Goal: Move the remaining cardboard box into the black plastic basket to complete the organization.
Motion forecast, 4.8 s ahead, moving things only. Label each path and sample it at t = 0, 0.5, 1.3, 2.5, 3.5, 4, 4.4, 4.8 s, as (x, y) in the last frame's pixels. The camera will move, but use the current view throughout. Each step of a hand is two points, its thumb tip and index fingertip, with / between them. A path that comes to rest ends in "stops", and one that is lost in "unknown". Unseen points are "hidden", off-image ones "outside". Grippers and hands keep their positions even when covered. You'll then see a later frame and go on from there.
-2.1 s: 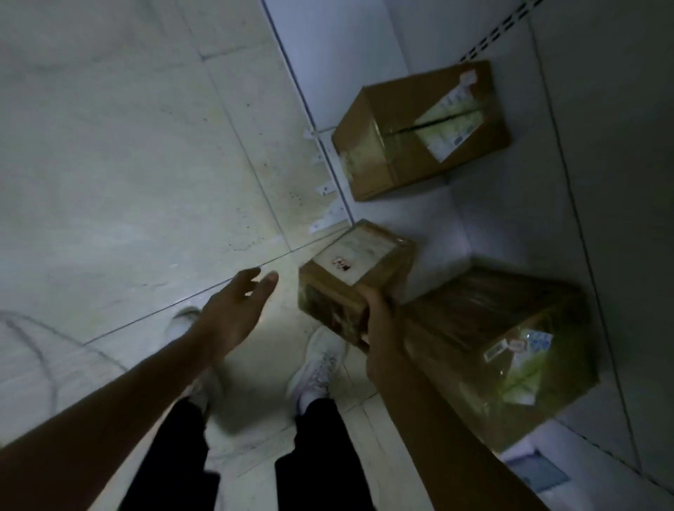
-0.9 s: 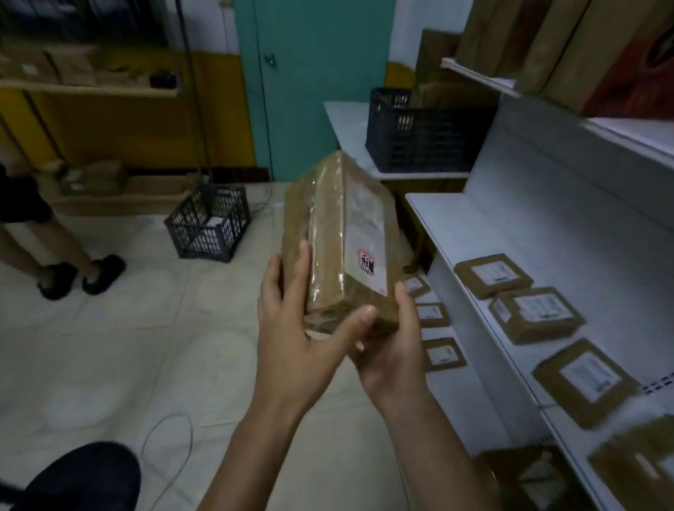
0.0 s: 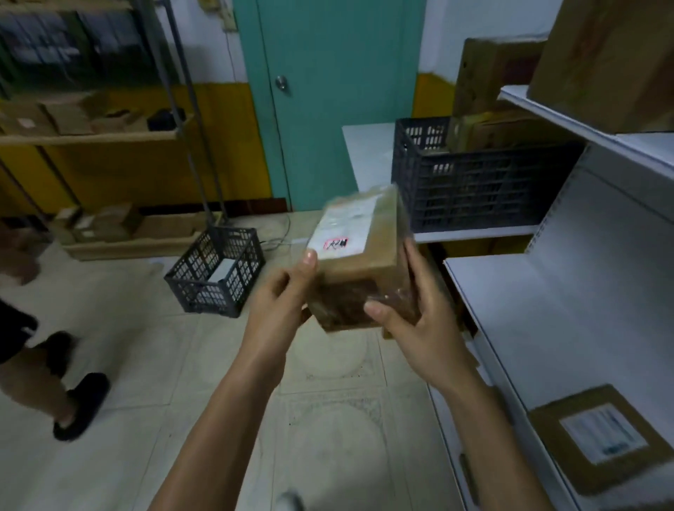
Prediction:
small taped cardboard box with white label: (360, 256) (379, 129) (427, 73) (421, 113) (430, 120) (420, 106) hidden hidden
left hand: (317, 259)/(326, 266) (347, 167)/(343, 151) (416, 80)/(405, 64) (411, 147)/(443, 120) (421, 140)/(449, 125) (439, 135)/(466, 126) (351, 270)/(382, 271) (356, 363)/(398, 378)
right hand: (364, 300)/(399, 235) (372, 169)/(401, 152) (449, 95)/(458, 74) (437, 126)/(442, 117) (425, 149)/(450, 130) (424, 141)/(453, 144) (322, 257)/(322, 295) (315, 355)/(312, 413)

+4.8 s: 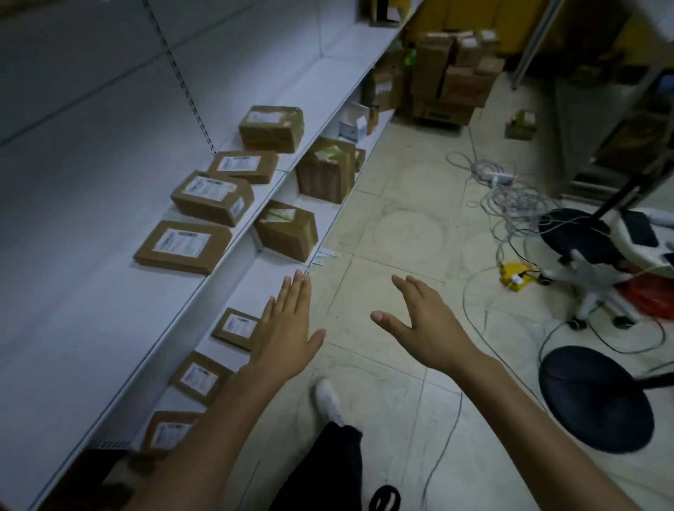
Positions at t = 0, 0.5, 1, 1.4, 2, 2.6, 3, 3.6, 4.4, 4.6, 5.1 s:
large Midea cardboard box with yellow tape: (326, 169) (326, 169) (326, 169) (326, 169) (326, 169) (326, 169) (322, 167) (359, 154) (384, 67) (400, 26) outside
left hand: (326, 322)/(302, 271) (331, 227)/(311, 199) (394, 157)/(372, 140) (391, 136)/(367, 129) (371, 96)/(351, 105) (389, 132)/(380, 143) (384, 148)/(378, 155) (387, 124)/(383, 146) (450, 22)/(452, 36) outside outside
right hand: (373, 310)/(393, 272) (360, 204)/(374, 188) (423, 128)/(426, 116) (413, 90)/(408, 83) (388, 86)/(380, 90) (364, 134)/(366, 139) (347, 149)/(346, 152) (389, 123)/(381, 134) (422, 32)/(415, 35) outside/(415, 9) outside

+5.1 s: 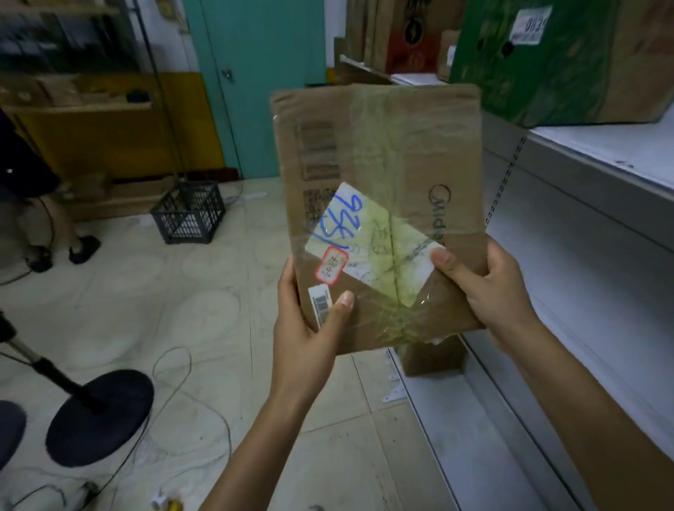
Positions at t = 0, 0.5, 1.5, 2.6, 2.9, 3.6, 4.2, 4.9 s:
large Midea cardboard box with yellow tape: (381, 216) (392, 224) (350, 176) (297, 116) (290, 107) (270, 57) outside outside
left hand: (350, 295)/(308, 256) (381, 311)/(355, 302) (241, 259)/(303, 254) (260, 101)/(237, 96) (260, 91)/(249, 88) (239, 59)/(239, 65) (283, 6)/(284, 4) (337, 3)/(352, 9)
right hand: (436, 250)/(444, 238) (451, 231)/(456, 214) (380, 234)/(387, 170) (339, 129)/(326, 135) (328, 105)/(314, 113) (303, 44)/(297, 45) outside outside

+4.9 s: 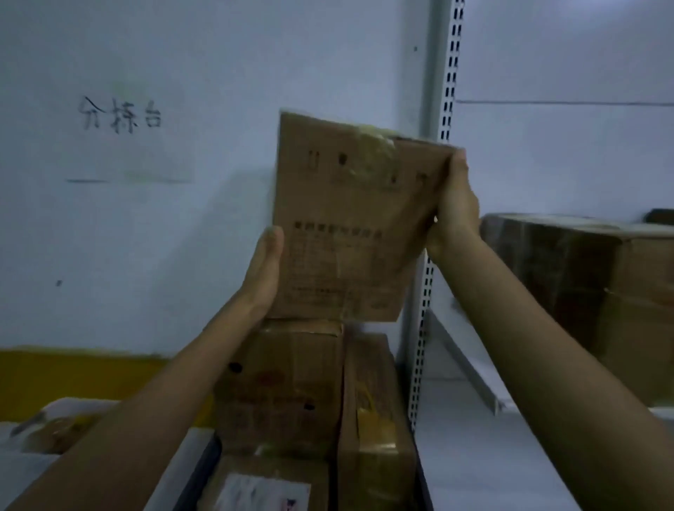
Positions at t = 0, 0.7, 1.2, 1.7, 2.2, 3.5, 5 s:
large Midea cardboard box with yellow tape: (356, 216) (423, 232) (387, 284) (391, 318) (382, 313) (379, 309) hidden
tall cardboard box with holes and red print: (280, 385) (253, 352) (256, 353) (241, 354) (240, 351) (248, 349) hidden
left hand: (282, 225)/(294, 233) (316, 369)/(310, 295) (313, 366)/(320, 303) (305, 366)/(309, 306) (305, 350)/(310, 302) (284, 356)/(284, 310) outside
right hand: (454, 148)/(427, 166) (466, 239)/(497, 228) (434, 271)/(463, 245) (434, 313)/(453, 291) (419, 309)/(441, 294) (331, 379)/(339, 327) unknown

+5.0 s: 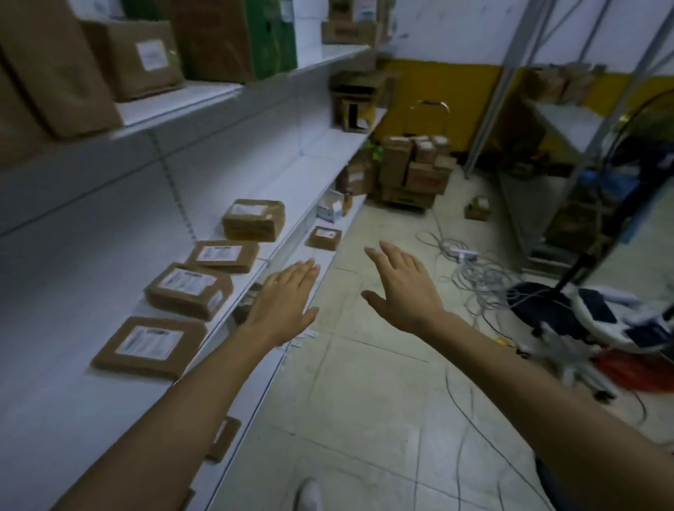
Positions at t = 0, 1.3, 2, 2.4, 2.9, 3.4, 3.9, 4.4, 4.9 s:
flat diamond-patterned cardboard box: (324, 238) (324, 238) (324, 238) (330, 238) (369, 204) (375, 182) (364, 141) (335, 113) (360, 124)
left hand: (321, 300)/(318, 256) (364, 196)/(355, 181) (333, 232)/(327, 238) (335, 236)/(332, 241) (368, 198)/(361, 209) (375, 166)/(369, 180) (379, 124)/(359, 126) (377, 96)/(356, 94) (391, 133)/(394, 111)
right hand: (362, 287)/(368, 242) (390, 182)/(395, 170) (344, 228)/(345, 226) (347, 233)/(348, 232) (386, 199)/(386, 197) (387, 172)/(381, 177) (384, 135)/(374, 139) (357, 111)/(347, 114) (359, 161)/(362, 170)

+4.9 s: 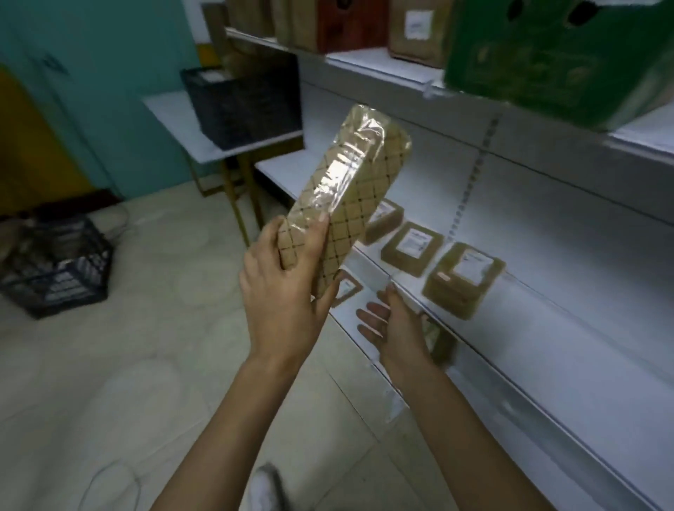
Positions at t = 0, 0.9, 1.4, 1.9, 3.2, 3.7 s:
flat diamond-patterned cardboard box: (342, 195) (137, 121) (123, 100) (140, 70) (218, 70) (218, 66)
left hand: (338, 270)/(312, 211) (93, 148)/(89, 149) (80, 88)/(83, 107) (112, 61)/(103, 59) (201, 52)/(209, 54) (196, 64)/(208, 60)
right hand: (384, 288)/(368, 294) (131, 154)/(171, 128) (133, 111)/(150, 109) (136, 77)/(158, 72) (205, 54)/(214, 60) (199, 56)/(214, 61)

